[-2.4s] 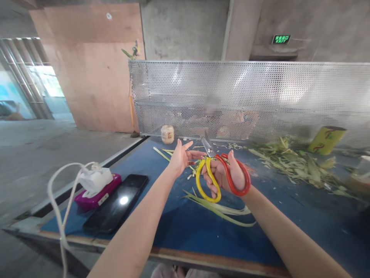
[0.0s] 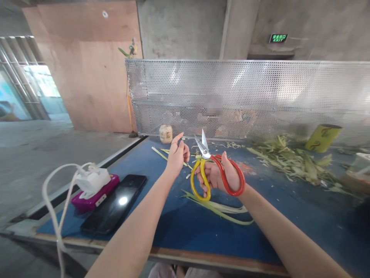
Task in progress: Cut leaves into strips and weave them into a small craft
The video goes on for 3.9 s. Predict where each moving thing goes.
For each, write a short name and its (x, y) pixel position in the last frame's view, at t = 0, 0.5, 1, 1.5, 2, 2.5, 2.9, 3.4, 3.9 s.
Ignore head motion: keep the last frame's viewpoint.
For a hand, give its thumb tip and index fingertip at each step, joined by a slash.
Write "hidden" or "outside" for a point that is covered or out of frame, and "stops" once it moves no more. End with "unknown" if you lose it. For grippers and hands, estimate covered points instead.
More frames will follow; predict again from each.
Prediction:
scissors with red and yellow handles: (210, 164) (211, 163) (210, 163) (227, 153) (206, 173) stops
left hand: (185, 140)/(184, 132) (183, 139)/(185, 133) (186, 139)/(188, 134) (184, 139)/(185, 133) (168, 134)/(169, 128) (169, 134)/(170, 127) stops
right hand: (223, 150)/(197, 171) (226, 150)/(198, 173) (224, 150)/(200, 170) (245, 146)/(217, 159) (215, 155)/(200, 185) (215, 156)/(201, 186) (214, 157)/(199, 187) (213, 156)/(201, 185) (214, 156)/(201, 185)

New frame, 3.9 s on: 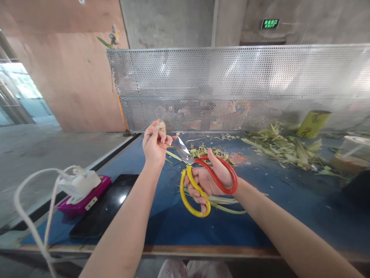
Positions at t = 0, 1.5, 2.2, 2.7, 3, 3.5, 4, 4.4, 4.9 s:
scissors with red and yellow handles: (197, 168) (201, 160) (203, 160) (199, 162) (199, 161) (200, 160) (199, 160) (197, 160) (192, 166)
left hand: (158, 128)/(160, 121) (162, 135)/(160, 129) (150, 138)/(150, 132) (170, 140)/(167, 133) (180, 142)/(174, 131) (187, 144)/(180, 131) (187, 147)/(183, 132) (187, 149)/(185, 134) (174, 143)/(173, 134)
right hand: (206, 149)/(194, 180) (214, 145)/(191, 170) (215, 145)/(191, 169) (211, 148)/(188, 175) (210, 148)/(187, 172) (211, 147)/(189, 169) (216, 146)/(192, 171) (216, 148)/(189, 173) (209, 154)/(184, 180)

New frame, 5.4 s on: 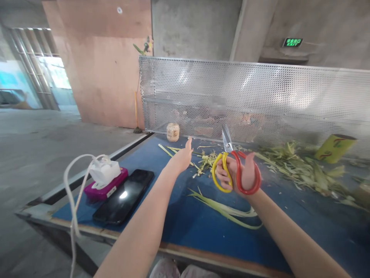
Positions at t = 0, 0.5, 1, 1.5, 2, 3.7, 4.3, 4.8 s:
scissors with red and yellow handles: (232, 158) (228, 161) (223, 164) (223, 163) (222, 163) (216, 167) (219, 166) (224, 163)
left hand: (191, 145)/(190, 138) (187, 166)/(190, 154) (175, 169)/(177, 161) (179, 164)/(183, 155) (180, 160)/(179, 144) unknown
right hand: (255, 150)/(224, 164) (242, 151)/(219, 168) (228, 155)/(215, 172) (234, 155)/(215, 170) (230, 156)/(213, 169) (206, 176)/(214, 168) (206, 173)/(214, 167) (210, 170)/(219, 164)

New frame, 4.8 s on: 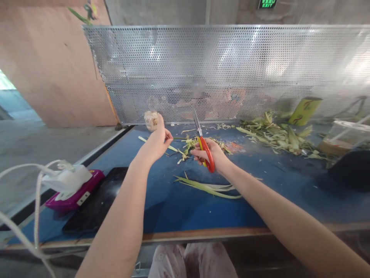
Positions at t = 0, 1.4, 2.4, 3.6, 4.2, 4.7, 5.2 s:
scissors with red and yellow handles: (202, 144) (197, 156) (199, 152) (199, 152) (199, 151) (200, 150) (196, 151)
left hand: (173, 140)/(163, 112) (167, 132)/(152, 102) (176, 136)/(163, 116) (181, 138)/(183, 134) (180, 132)/(184, 137) (181, 133)/(186, 141) (184, 139)/(186, 148)
right hand: (189, 154)/(199, 145) (193, 147)/(195, 168) (196, 141)/(194, 162) (197, 140)/(193, 161) (198, 139)/(193, 161) (200, 137)/(194, 159) (198, 138)/(191, 161)

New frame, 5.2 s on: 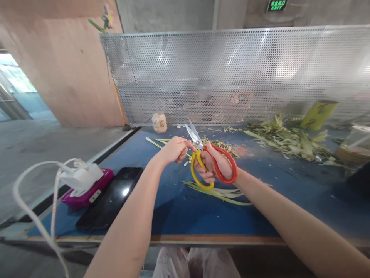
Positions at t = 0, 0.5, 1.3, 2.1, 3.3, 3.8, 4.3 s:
scissors with red and yellow handles: (206, 154) (201, 153) (199, 155) (200, 150) (267, 166) (273, 177) (273, 177)
right hand: (206, 140)/(199, 163) (213, 138)/(196, 161) (222, 134)/(194, 162) (226, 132)/(196, 160) (266, 168)/(266, 167) (192, 178)/(179, 180) (179, 159)/(174, 159)

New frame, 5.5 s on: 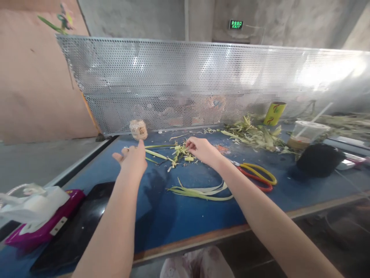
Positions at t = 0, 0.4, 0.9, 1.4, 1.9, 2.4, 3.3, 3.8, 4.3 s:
bunch of long pale green leaf strips: (201, 193) (201, 193) (201, 193) (210, 192) (209, 193) (208, 194) (210, 195) (209, 194) (199, 179)
right hand: (192, 151)/(187, 149) (197, 161)/(193, 160) (212, 158)/(202, 161) (239, 174)/(228, 177) (233, 173)/(225, 174) (224, 175)/(217, 175) (240, 192)/(233, 185) (236, 185)/(240, 186) (224, 159)/(218, 165)

